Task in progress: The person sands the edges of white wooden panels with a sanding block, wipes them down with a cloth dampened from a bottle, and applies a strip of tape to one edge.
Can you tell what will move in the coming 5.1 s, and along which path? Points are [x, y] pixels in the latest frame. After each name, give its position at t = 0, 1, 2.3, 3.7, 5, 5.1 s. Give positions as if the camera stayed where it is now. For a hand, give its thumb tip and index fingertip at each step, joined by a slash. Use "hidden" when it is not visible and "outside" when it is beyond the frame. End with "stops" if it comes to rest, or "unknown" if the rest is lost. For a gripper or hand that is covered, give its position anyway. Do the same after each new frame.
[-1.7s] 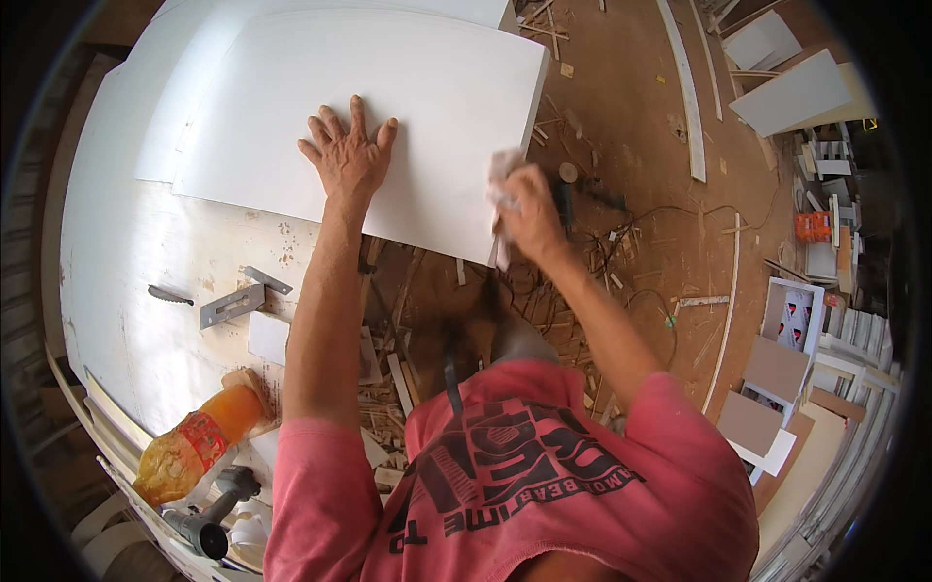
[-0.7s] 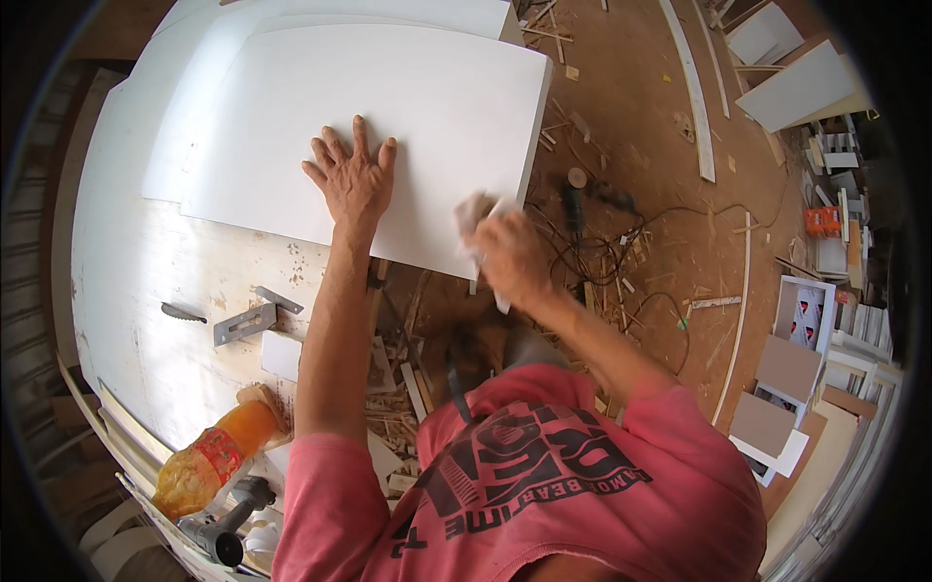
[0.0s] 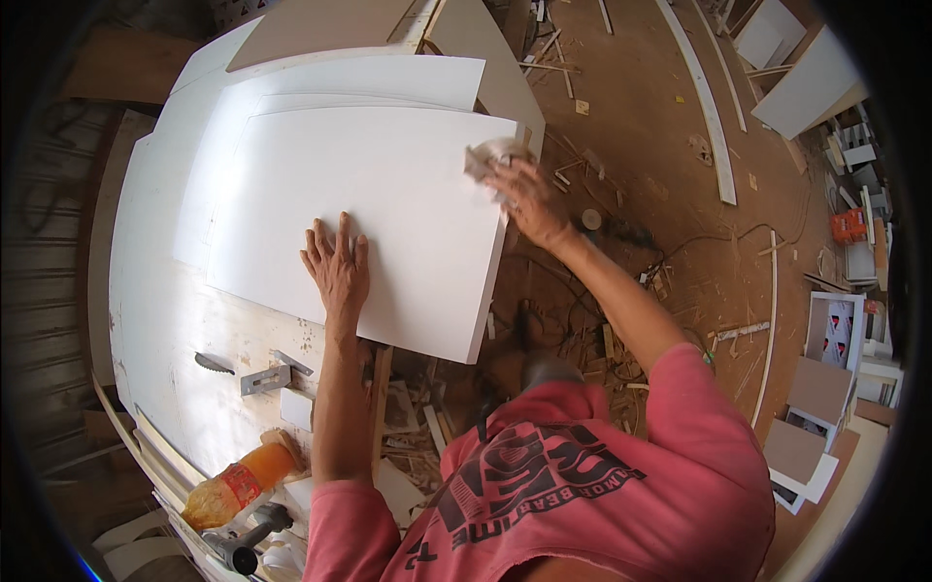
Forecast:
white and brown laminated panel: [361, 221] [358, 216] [310, 230] [332, 109] [283, 133] [282, 132]
crumpled white cloth: [492, 160] [501, 186] [493, 225] [539, 153] [553, 32] [560, 35]
left hand: [363, 239]/[344, 217] [384, 334]/[388, 289] [241, 285]/[229, 244] outside outside outside
right hand: [498, 200]/[487, 181] [496, 193]/[502, 178] [492, 209]/[490, 197] [530, 185]/[522, 176] [538, 87]/[527, 42] [543, 81]/[538, 39]

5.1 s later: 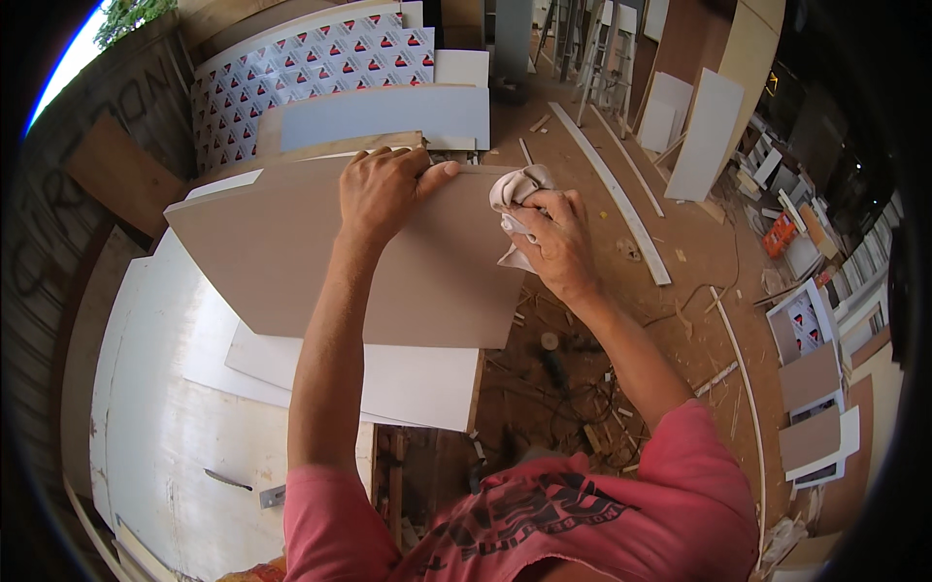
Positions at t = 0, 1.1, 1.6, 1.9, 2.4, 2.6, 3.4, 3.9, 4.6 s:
white and brown laminated panel: [354, 259] [356, 258] [371, 296] [389, 324] stops
crumpled white cloth: [515, 198] [525, 186] [506, 219] [508, 275] [502, 291] [497, 320] [504, 265] [502, 264] [521, 275]
left hand: [452, 164]/[415, 172] [458, 165]/[417, 175] [445, 201]/[429, 185] [392, 314]/[372, 295] unknown
right hand: [510, 223]/[507, 203] [520, 189]/[538, 178] [504, 202]/[513, 196] [503, 263]/[506, 258] [496, 304]/[496, 300] [495, 318]/[494, 314] [507, 283]/[500, 276] [517, 278]/[505, 268] [508, 267]/[514, 266]

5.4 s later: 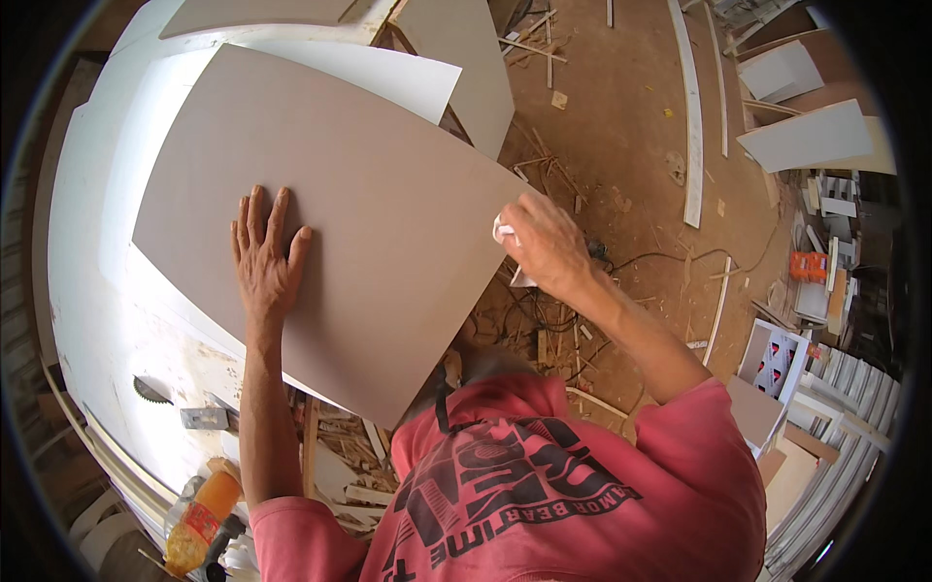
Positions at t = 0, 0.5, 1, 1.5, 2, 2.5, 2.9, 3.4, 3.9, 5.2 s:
crumpled white cloth: [508, 240] [520, 242] [521, 270] [521, 273] [494, 282] [516, 264] [471, 322] [475, 260] [445, 350] [477, 260]
right hand: [508, 230]/[514, 215] [503, 236]/[511, 225] [507, 254]/[515, 242] [509, 249]/[518, 237] [498, 285]/[485, 267] [516, 267]/[500, 248] [477, 321]/[459, 305] [473, 300]/[462, 283] [447, 355]/[443, 340] [470, 265]/[467, 262]

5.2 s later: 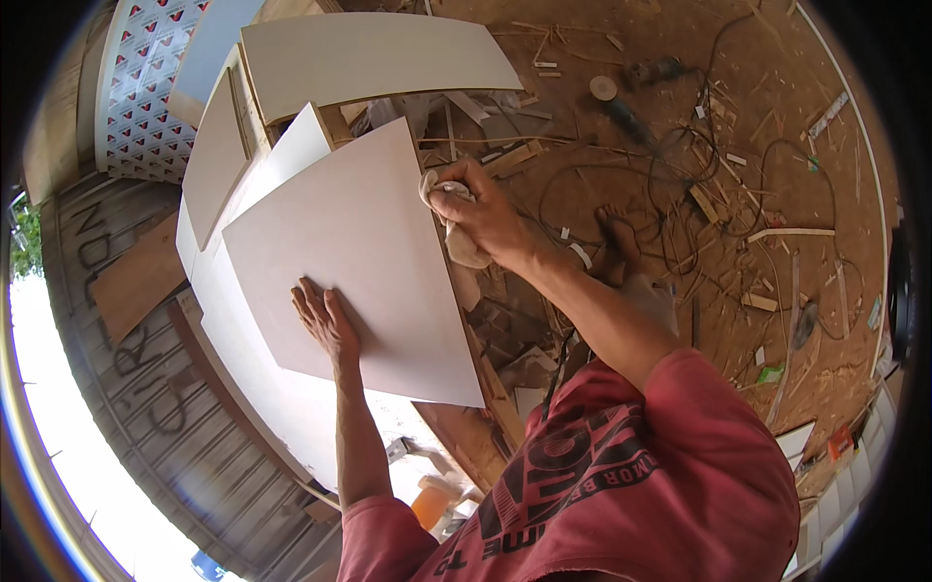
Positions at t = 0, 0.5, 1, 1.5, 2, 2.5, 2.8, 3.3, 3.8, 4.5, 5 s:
white and brown laminated panel: [349, 271] [349, 271] [349, 271] [349, 271] [349, 271] [349, 244] stops
crumpled white cloth: [450, 211] [464, 267] [444, 212] [465, 269] [439, 214] [423, 147] [497, 335] [514, 379] [504, 361] [505, 352] [522, 381]
right hand: [442, 222]/[447, 218] [442, 233]/[445, 229] [423, 204]/[426, 205] [431, 234]/[431, 232] [427, 197]/[431, 201] [397, 121]/[406, 125] [476, 295]/[474, 287] [500, 361]/[500, 350] [499, 336]/[492, 328] [496, 336]/[491, 332] [511, 362]/[507, 352]

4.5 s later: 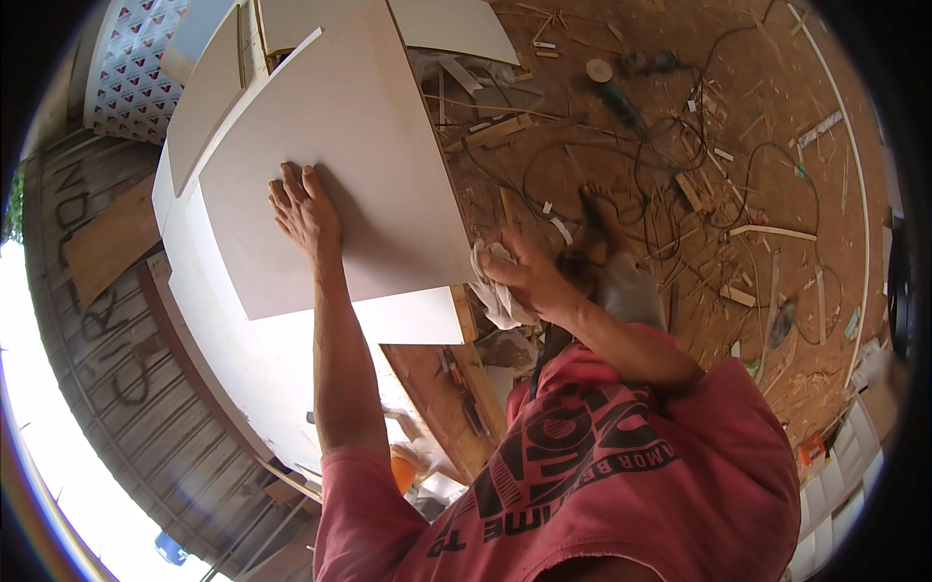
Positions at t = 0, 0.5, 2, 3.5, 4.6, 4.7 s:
crumpled white cloth: [494, 285] [508, 324] [436, 95] [350, 49] [391, 12] [384, 17]
left hand: [310, 169]/[284, 165] [308, 169]/[281, 164] [329, 182]/[297, 179] [295, 220]/[272, 222] unknown
right hand: [486, 263]/[479, 265] [498, 300]/[493, 293] [410, 71]/[426, 66] [363, 58]/[352, 60] [357, 25]/[374, 4] [356, 26]/[373, 5]

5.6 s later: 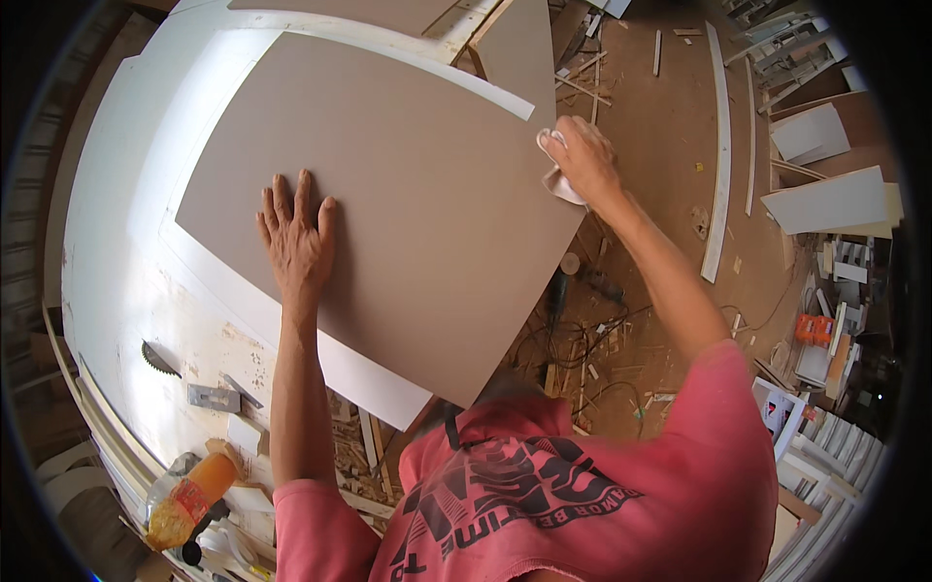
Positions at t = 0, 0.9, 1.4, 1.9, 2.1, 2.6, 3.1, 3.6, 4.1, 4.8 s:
white and brown laminated panel: [376, 207] [363, 197] [371, 197] [386, 205] [384, 169] [176, 127] [111, 245] [226, 68] outside outside
crumpled white cloth: [555, 163] [529, 306] [540, 286] [571, 304] [576, 280] [441, 312] [372, 552] [567, 288] [581, 36] [516, 37]
left hand: [326, 209]/[301, 180] [324, 235]/[310, 208] [366, 345]/[332, 314] [309, 326]/[309, 314] [291, 319]/[302, 304] [243, 296]/[267, 242] [226, 344]/[249, 284] [251, 275]/[271, 228] [334, 2]/[316, 15] [402, 17]/[375, 4]
right hand: [535, 162]/[545, 153] [551, 247]/[537, 246] [544, 243]/[537, 237] [543, 243]/[516, 248] [541, 211]/[515, 206] [250, 401]/outside [238, 575]/[39, 385] [450, 86]/outside outside [487, 3]/[504, 16]

